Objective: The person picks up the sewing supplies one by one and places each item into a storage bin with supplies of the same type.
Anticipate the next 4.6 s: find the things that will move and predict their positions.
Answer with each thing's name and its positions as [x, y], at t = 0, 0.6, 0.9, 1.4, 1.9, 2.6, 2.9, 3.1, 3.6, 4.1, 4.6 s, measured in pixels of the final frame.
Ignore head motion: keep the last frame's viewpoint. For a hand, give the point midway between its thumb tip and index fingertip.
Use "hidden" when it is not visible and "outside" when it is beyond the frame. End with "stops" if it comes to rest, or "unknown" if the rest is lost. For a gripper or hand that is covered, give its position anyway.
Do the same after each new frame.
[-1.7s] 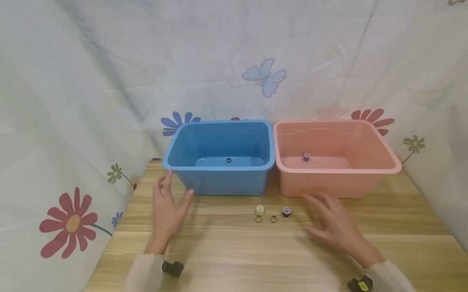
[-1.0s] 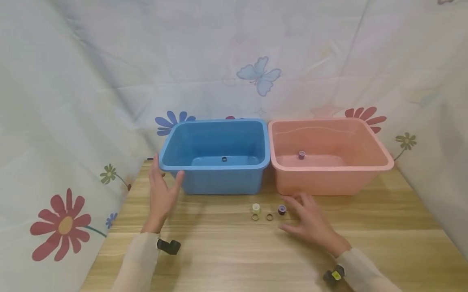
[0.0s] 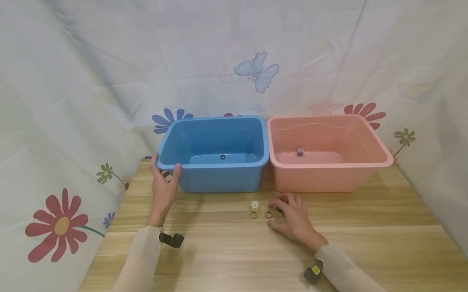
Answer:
dark metal thimble ring: [268, 215] [268, 215] [269, 215] [269, 213] [270, 210] [270, 208] [268, 206] [268, 203] [266, 189] [263, 169] [257, 148]
right hand: [263, 212] [263, 214] [263, 214] [264, 212] [265, 211] [264, 207] [263, 205] [262, 202] [261, 189] [258, 170] [252, 150]

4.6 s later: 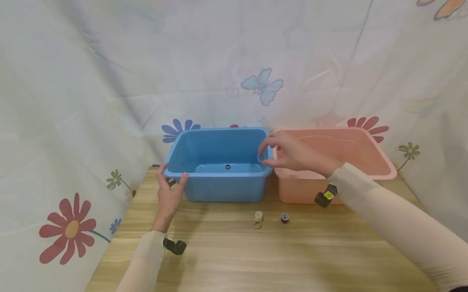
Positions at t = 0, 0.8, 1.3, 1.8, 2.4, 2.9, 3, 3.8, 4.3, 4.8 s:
dark metal thimble ring: [261, 158] [251, 142] [244, 137] [238, 132] [235, 134] [232, 134] [231, 134] [231, 136] [223, 167] [223, 167]
right hand: [256, 160] [246, 144] [239, 139] [234, 135] [231, 137] [229, 136] [229, 137] [228, 139] [227, 136] [226, 134]

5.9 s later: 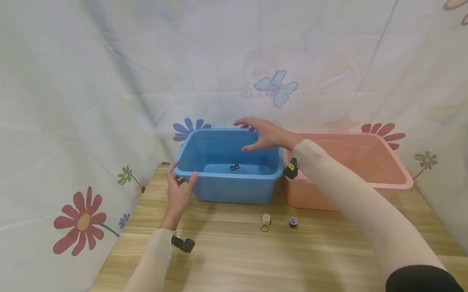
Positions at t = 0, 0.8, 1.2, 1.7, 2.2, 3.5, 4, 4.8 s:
right hand: [233, 137] [240, 145] [244, 152] [248, 161] [253, 173] [264, 204] [262, 215] [257, 223]

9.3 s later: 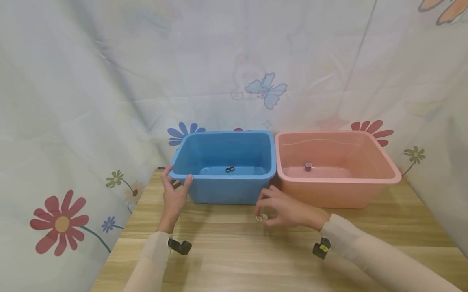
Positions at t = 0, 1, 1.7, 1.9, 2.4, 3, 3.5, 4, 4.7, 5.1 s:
gold metal thimble ring: [259, 218] [255, 209] [253, 199] [252, 196] [250, 190] [246, 172] [240, 160] [236, 155] [234, 150] [232, 144]
right hand: [254, 217] [251, 210] [249, 198] [249, 196] [246, 188] [243, 172] [236, 161] [233, 156] [231, 151] [229, 145]

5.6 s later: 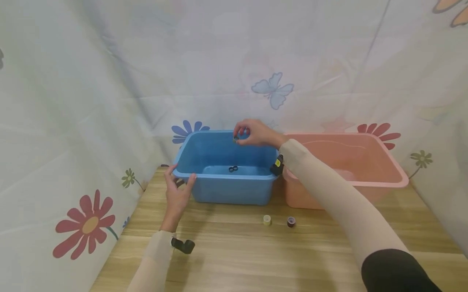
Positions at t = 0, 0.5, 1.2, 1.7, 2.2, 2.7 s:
gold metal thimble ring: [236, 139] [236, 137] [238, 137] [241, 174] stops

